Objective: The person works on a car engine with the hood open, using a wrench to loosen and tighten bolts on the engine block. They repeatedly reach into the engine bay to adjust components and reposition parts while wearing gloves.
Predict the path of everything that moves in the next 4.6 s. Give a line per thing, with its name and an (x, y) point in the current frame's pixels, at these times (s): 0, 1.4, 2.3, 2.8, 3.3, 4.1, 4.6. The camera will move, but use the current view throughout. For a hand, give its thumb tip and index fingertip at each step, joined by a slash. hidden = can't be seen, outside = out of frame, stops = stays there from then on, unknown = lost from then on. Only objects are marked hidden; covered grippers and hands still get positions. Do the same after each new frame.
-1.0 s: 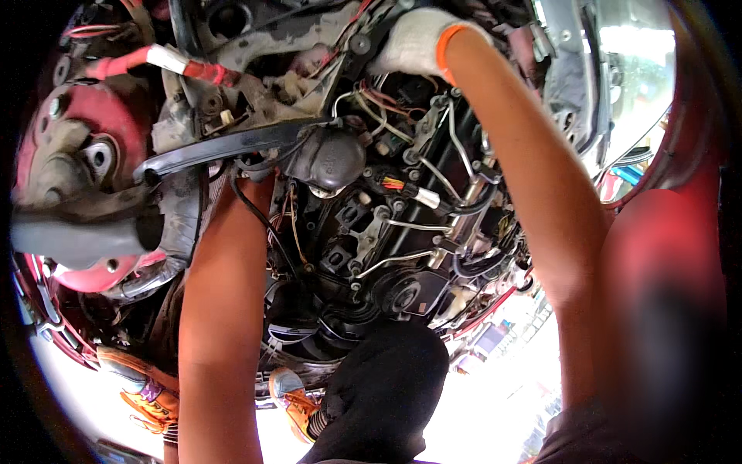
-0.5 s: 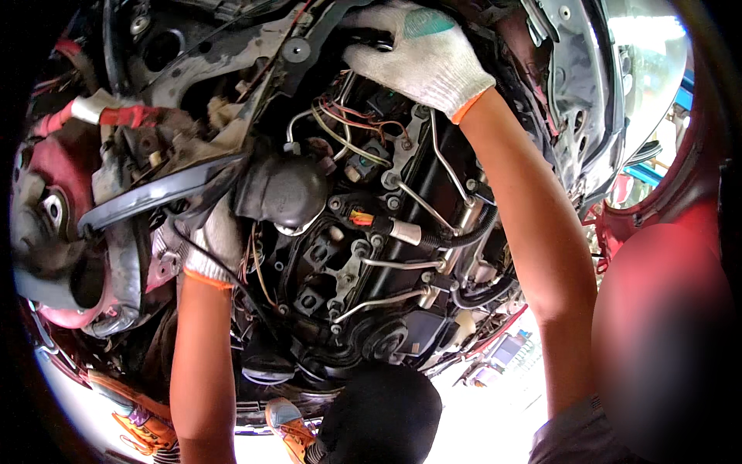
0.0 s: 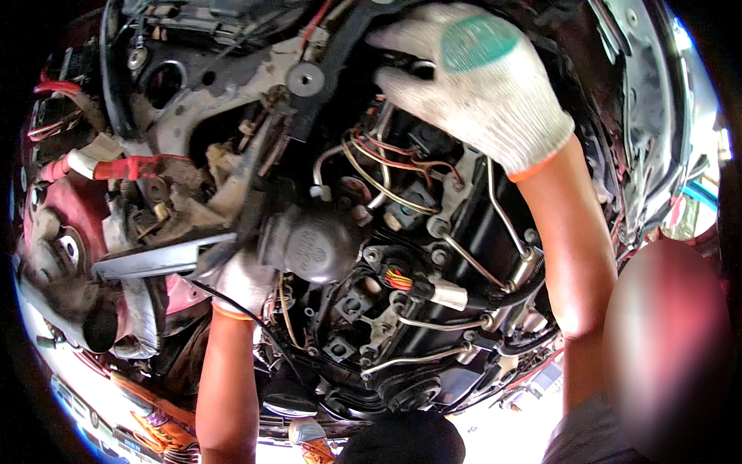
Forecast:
black wiring harness with colored wires: (380, 157) (380, 162) (395, 155) (383, 156) (374, 155) (366, 156) (364, 160)
left hand: (272, 232)/(262, 198) (295, 210)/(291, 187) (286, 216)/(281, 192) (281, 217)/(272, 194) (285, 225)/(276, 201) (274, 247)/(262, 223) (267, 261)/(253, 232)
right hand: (400, 83)/(397, 55) (365, 96)/(365, 88) (399, 95)/(390, 82) (386, 96)/(377, 74) (380, 105)/(373, 87) (386, 112)/(363, 78) (404, 106)/(369, 84)

